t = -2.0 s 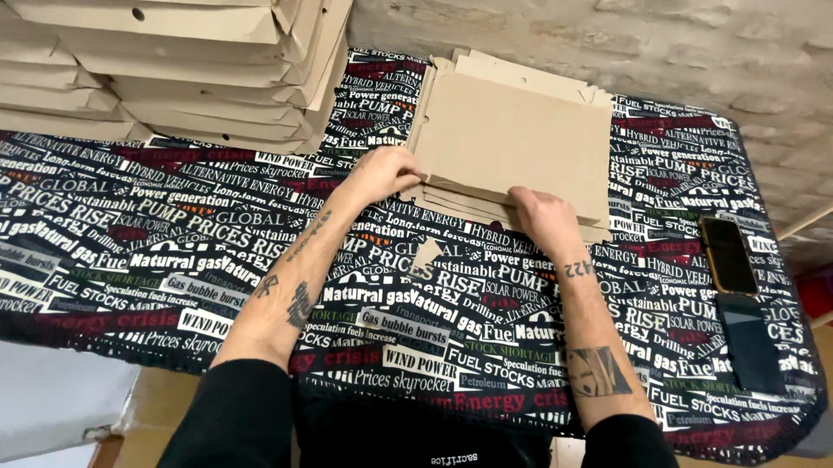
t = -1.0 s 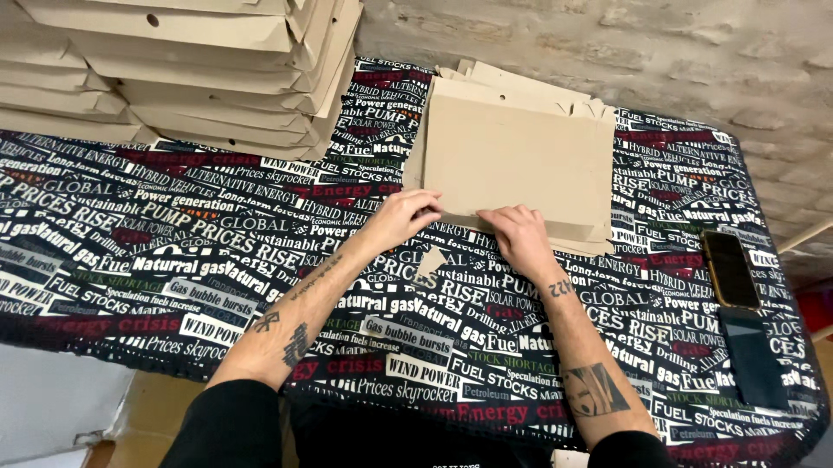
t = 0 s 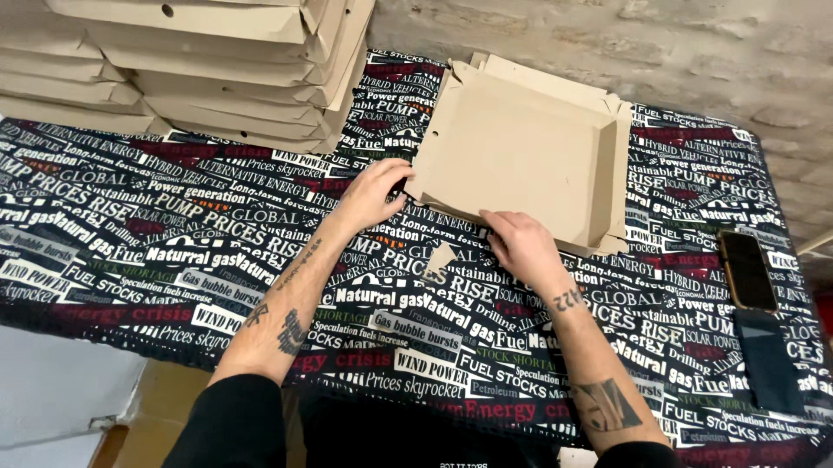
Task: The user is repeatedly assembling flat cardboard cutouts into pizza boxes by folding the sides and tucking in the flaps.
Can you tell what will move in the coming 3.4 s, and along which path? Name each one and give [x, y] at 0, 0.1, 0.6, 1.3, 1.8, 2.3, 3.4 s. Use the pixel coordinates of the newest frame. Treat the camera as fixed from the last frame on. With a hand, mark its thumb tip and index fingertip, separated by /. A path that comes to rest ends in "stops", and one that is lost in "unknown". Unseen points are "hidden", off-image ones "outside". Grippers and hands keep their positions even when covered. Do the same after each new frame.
cardboard pizza box lid: [517, 156] [516, 154] [482, 171] [526, 166] [533, 174] [508, 174] [346, 268]
left hand: [400, 203]/[410, 179] [396, 201]/[408, 183] [399, 199]/[404, 182] [416, 218]/[415, 213] [450, 224]/[449, 220] [407, 223]/[408, 217] [222, 334]/[234, 324]
right hand: [491, 244]/[485, 220] [501, 237]/[483, 217] [553, 220]/[548, 227] [505, 238]/[498, 231] [497, 243]/[489, 239] [547, 217]/[543, 201] [538, 233]/[541, 215]

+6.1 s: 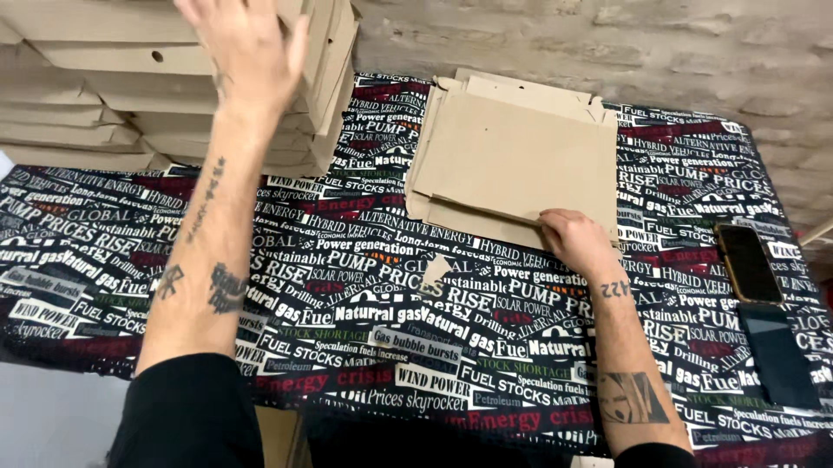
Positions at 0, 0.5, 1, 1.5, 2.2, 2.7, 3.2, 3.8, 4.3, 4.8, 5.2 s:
cardboard pizza box base: [521, 156] [516, 156] [490, 201] [494, 186] [481, 191] [488, 182] [498, 175] [500, 185] [506, 186] [509, 187] [513, 182]
right hand: [542, 227]/[540, 221] [554, 227]/[545, 224] [567, 240]/[557, 244] [585, 200]/[599, 190] [530, 257]/[513, 257] [524, 244]/[516, 218] [505, 247]/[497, 241] [501, 262]/[493, 259] [475, 268]/[460, 253] [465, 265]/[453, 256] [494, 264]/[488, 263]

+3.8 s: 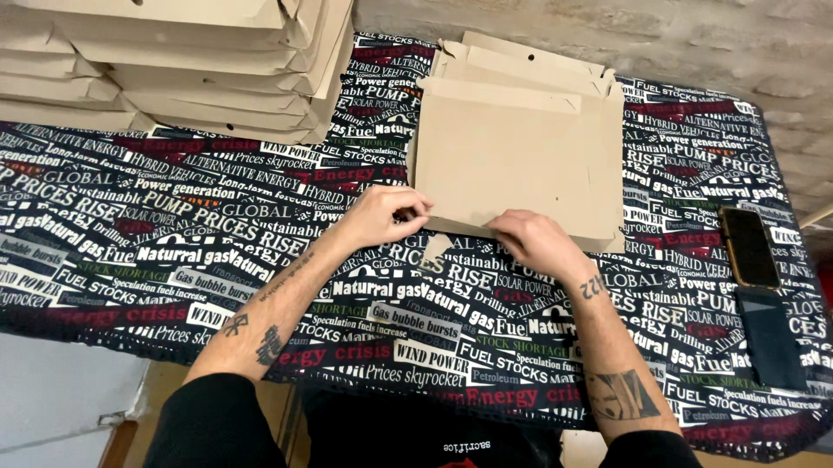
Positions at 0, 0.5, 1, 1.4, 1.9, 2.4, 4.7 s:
cardboard pizza box base: [514, 162] [521, 164] [524, 165] [527, 160] [537, 160] [498, 152] [527, 187]
left hand: [424, 220]/[422, 220] [439, 236]/[435, 235] [452, 241]/[448, 224] [447, 237]/[453, 224] [406, 199]/[422, 178] [410, 215]/[407, 212] outside
right hand: [506, 243]/[498, 239] [481, 248]/[465, 232] [470, 245]/[458, 236] [499, 245]/[492, 243] [527, 227]/[512, 236] [558, 199]/[559, 178] [676, 215]/[716, 156]

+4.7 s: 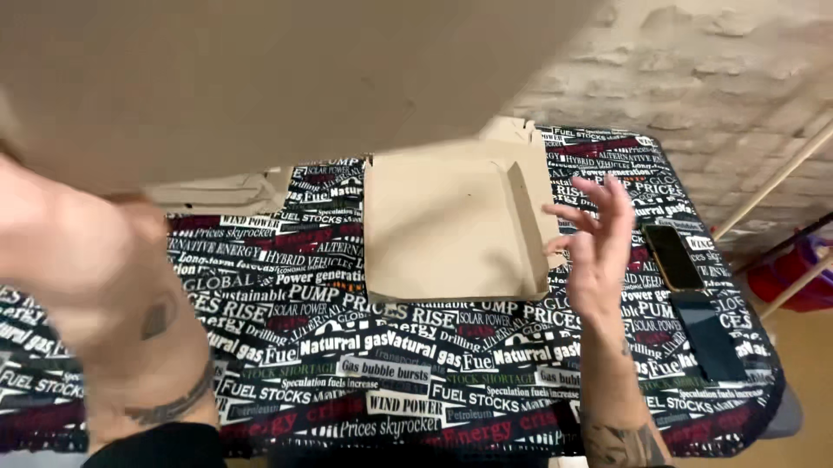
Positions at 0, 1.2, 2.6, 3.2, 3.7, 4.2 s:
cardboard pizza box lid: [286, 72] [452, 220] [440, 256] [439, 263] [431, 256] [430, 265]
left hand: [38, 99]/[43, 89] [365, 293]/[357, 294] [370, 210]/[353, 212] [357, 204]/[354, 206] [349, 195]/[354, 193] [333, 191]/[337, 171]
right hand: [573, 234]/[593, 185] [549, 293]/[549, 287] [507, 228]/[521, 234] [510, 224]/[515, 231] [506, 224]/[510, 227] [502, 224]/[510, 215]

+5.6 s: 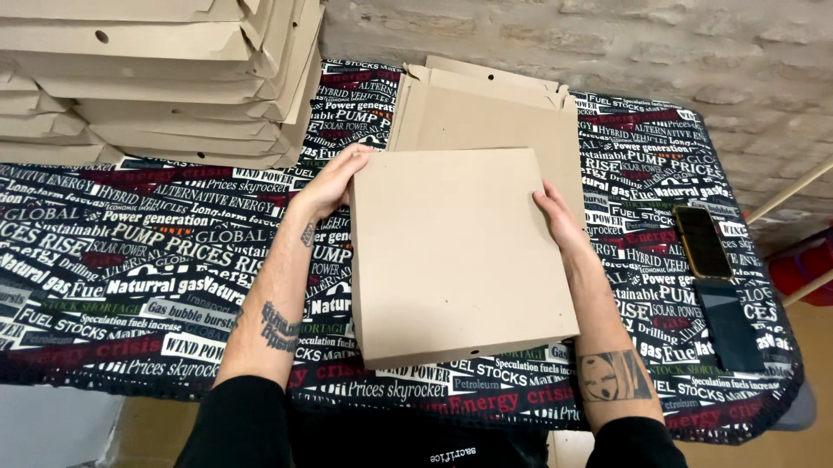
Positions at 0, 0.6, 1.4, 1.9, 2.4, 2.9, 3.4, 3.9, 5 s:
cardboard pizza box lid: [458, 254] [479, 180] outside outside outside hidden hidden hidden hidden
cardboard pizza box cutout: [488, 117] [488, 117] [488, 117] [488, 117] [488, 117] [488, 117] [498, 153] [496, 152] [489, 156]
left hand: [363, 158]/[369, 154] [356, 135]/[350, 119] [184, 18]/outside [67, 1]/outside [87, 21]/outside [309, 122]/[306, 84] [396, 210]/[395, 205] [398, 195]/[405, 186] [419, 211]/[427, 195]
right hand: [536, 195]/[542, 183] [575, 198]/[571, 174] outside [424, 145]/[416, 121] [492, 224]/[495, 192] [491, 232]/[489, 220] [515, 215]/[512, 211] [510, 225]/[498, 214] [491, 227]/[478, 216]

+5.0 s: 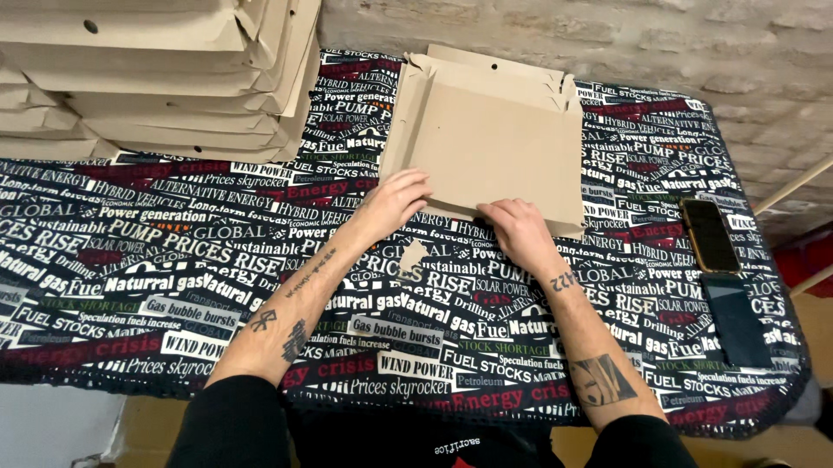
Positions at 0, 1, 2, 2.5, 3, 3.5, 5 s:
cardboard pizza box cutout: [495, 149] [456, 144] [513, 156] [512, 157] [461, 149] [434, 138] [495, 151]
left hand: [422, 205]/[430, 188] [356, 157]/[356, 141] [443, 226]/[441, 226] [448, 227]/[445, 222] [356, 181]/[360, 178] [467, 249]/[470, 230] [427, 226]/[434, 220]
right hand: [495, 221]/[482, 210] [510, 219]/[502, 211] [480, 229]/[482, 227] [473, 233]/[470, 229] [548, 198]/[541, 188] [499, 223]/[492, 212] [482, 230]/[478, 212]

